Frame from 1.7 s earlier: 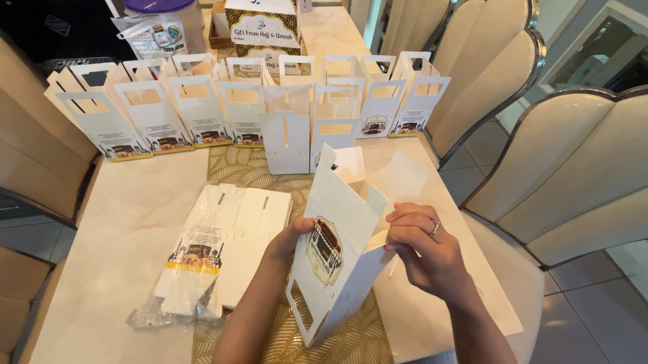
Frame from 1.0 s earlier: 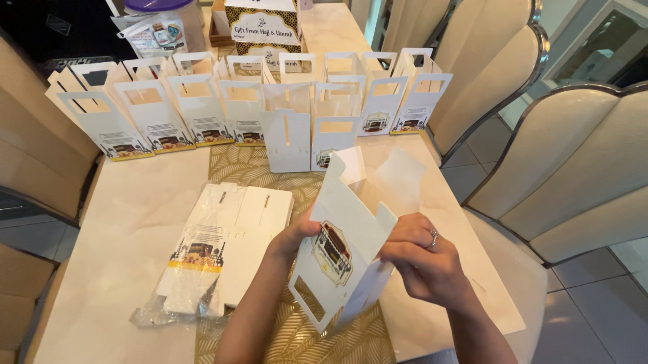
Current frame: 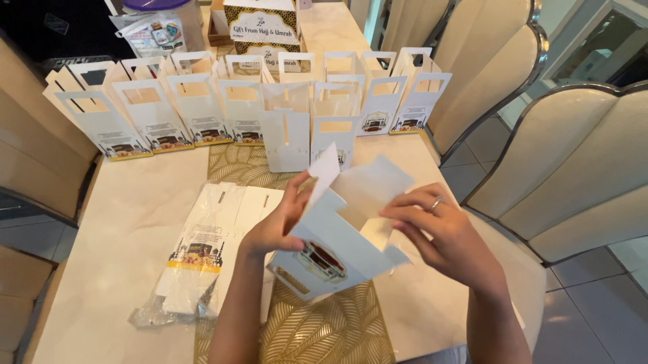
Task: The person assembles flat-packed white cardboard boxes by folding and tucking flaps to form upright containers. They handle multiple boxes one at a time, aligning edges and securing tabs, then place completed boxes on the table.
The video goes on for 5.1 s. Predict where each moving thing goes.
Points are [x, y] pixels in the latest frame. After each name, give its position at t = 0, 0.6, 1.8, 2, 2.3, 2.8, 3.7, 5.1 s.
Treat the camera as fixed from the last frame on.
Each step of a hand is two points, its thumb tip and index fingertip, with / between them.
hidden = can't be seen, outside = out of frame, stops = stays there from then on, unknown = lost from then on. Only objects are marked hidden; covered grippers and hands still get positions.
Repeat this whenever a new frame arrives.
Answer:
white cardboard gift box: [342, 227] [359, 208] [369, 212] [363, 198] [365, 200] [368, 197] [356, 174] [348, 181]
left hand: [299, 248]/[312, 172] [319, 256]/[304, 161] [348, 261]/[326, 174] [352, 250]/[313, 167] [346, 245]/[308, 161] [338, 201]/[312, 157] [353, 238]/[344, 200] [367, 241]/[356, 219]
right hand: [394, 227]/[386, 214] [416, 203]/[423, 198] [390, 222]/[389, 209] [381, 214]/[384, 203] [409, 215]/[421, 176] [417, 176]/[425, 169] [375, 194]/[384, 167] [378, 191]/[372, 177]

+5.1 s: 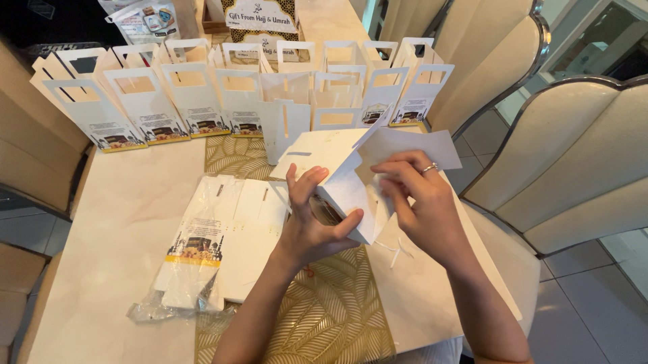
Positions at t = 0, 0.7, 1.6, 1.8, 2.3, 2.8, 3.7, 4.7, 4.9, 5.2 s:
white cardboard gift box: [349, 177] [370, 202] [376, 208] [373, 209] [375, 209] [378, 181] [348, 204] [353, 202] [352, 197] [357, 197]
left hand: [367, 237]/[358, 216] [363, 252]/[354, 206] [357, 264]/[350, 211] [356, 264]/[351, 209] [352, 271]/[341, 209] [352, 226]/[324, 171] [348, 251]/[360, 204] [357, 244]/[335, 169] [361, 238]/[336, 170] [361, 238]/[341, 172]
right hand: [380, 187]/[375, 173] [399, 165]/[402, 122] [397, 203]/[387, 193] [396, 209]/[395, 207] [469, 192]/[471, 165] [446, 190]/[453, 191] [401, 211]/[400, 203] [359, 227]/[359, 224] [360, 223]/[363, 222] [364, 222]/[366, 223]

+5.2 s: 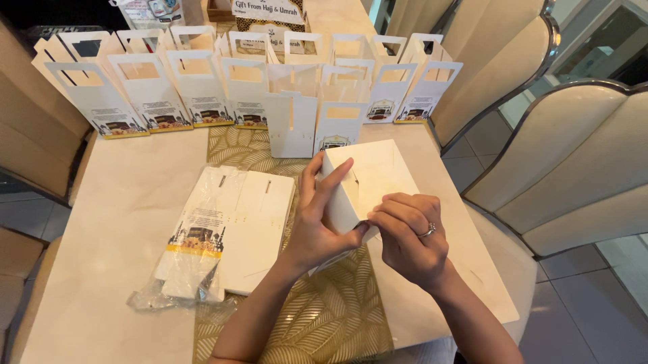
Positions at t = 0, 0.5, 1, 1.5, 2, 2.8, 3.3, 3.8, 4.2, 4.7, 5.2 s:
white cardboard gift box: [364, 188] [359, 202] [361, 205] [374, 214] [385, 219] [372, 216] [375, 216] [372, 215] [365, 212] [351, 209] [356, 204]
left hand: [367, 230]/[349, 162] [355, 231]/[338, 165] [351, 230]/[343, 174] [360, 267]/[372, 208] [372, 271]/[387, 210] [371, 270]/[385, 204] [370, 270]/[386, 205] [371, 270]/[384, 205] [370, 269]/[383, 207] [371, 265]/[384, 214] [368, 265]/[381, 209]
right hand: [371, 214]/[374, 214] [386, 211]/[397, 213] [404, 207]/[420, 211] [408, 207]/[405, 198] [400, 214]/[400, 204] [389, 214]/[391, 204] [396, 207]/[396, 198] [393, 208]/[398, 201] [390, 211]/[395, 204] [395, 213]/[396, 207] [441, 191]/[447, 188]

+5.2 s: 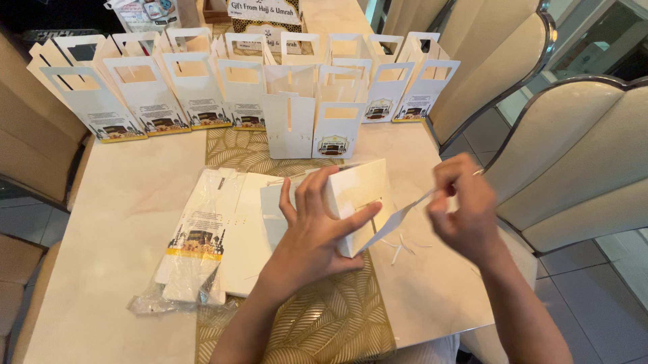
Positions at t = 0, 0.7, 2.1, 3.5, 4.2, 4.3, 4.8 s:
white cardboard gift box: [352, 205] [352, 200] [352, 179] [359, 183] [349, 172] [360, 178] [366, 189]
left hand: [365, 266]/[377, 210] [339, 249]/[324, 172] [361, 243]/[360, 200] [363, 256]/[360, 209] [363, 226]/[313, 171] [367, 232]/[325, 173] [366, 250]/[358, 192]
right hand: [437, 190]/[443, 187] [402, 212]/[399, 201] [387, 206]/[402, 196] [380, 215]/[414, 190] [456, 188]/[454, 181] [434, 203]/[435, 196] [407, 196]/[395, 166]

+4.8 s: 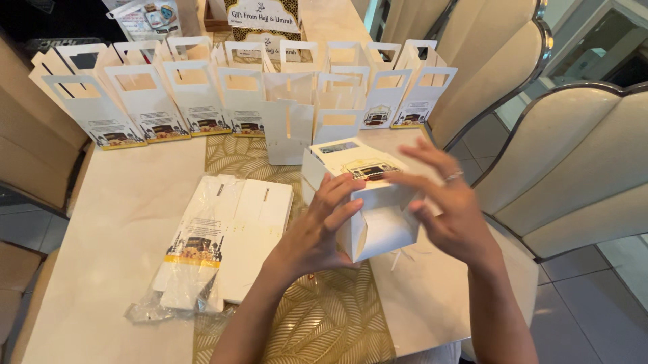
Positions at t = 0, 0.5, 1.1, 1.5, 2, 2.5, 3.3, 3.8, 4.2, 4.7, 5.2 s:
white cardboard gift box: [364, 197] [366, 196] [415, 260] [421, 256] [409, 240] [383, 190] [359, 180] [360, 178] [349, 173] [318, 158] [322, 160]
left hand: [365, 258]/[356, 201] [359, 262]/[303, 176] [378, 319]/[383, 248] [384, 307]/[399, 264] [370, 287]/[389, 248] [360, 217]/[334, 171] [370, 231]/[320, 172] [373, 240]/[328, 180] [358, 228]/[277, 174] [345, 217]/[289, 177] [349, 220]/[306, 189]
right hand: [405, 205]/[393, 175] [437, 219]/[424, 209] [432, 235]/[407, 220] [433, 235]/[406, 219] [442, 207]/[413, 188] [411, 169]/[379, 152] [388, 171]/[360, 154] [393, 168]/[358, 151] [388, 176]/[366, 162] [420, 175]/[437, 150] [351, 201]/[372, 145]

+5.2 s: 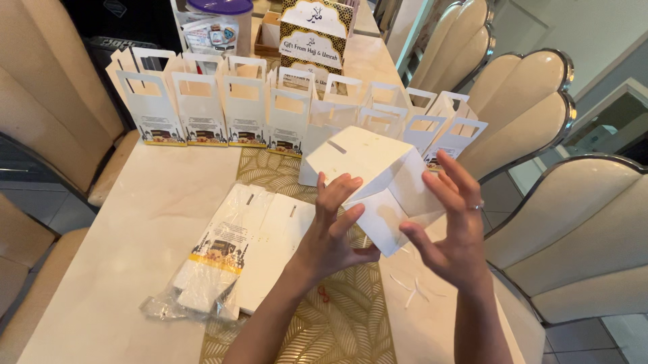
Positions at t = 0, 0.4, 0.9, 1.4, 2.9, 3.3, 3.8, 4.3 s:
white cardboard gift box: [373, 184] [387, 219] [362, 222] [386, 249] [375, 249] [386, 253] [381, 253] [371, 228]
left hand: [384, 244]/[361, 206] [329, 199]/[332, 166] [309, 227]/[348, 219] [336, 246]/[336, 236] [359, 274]/[358, 252] [354, 283]/[359, 273] [355, 286]/[356, 276] [353, 261]/[350, 253]
right hand: [398, 224]/[428, 177] [476, 213]/[434, 178] [487, 222]/[475, 181] [408, 245]/[406, 241] [403, 265]/[395, 252] [364, 271]/[368, 267] [356, 276]/[354, 273] [422, 213]/[415, 208]

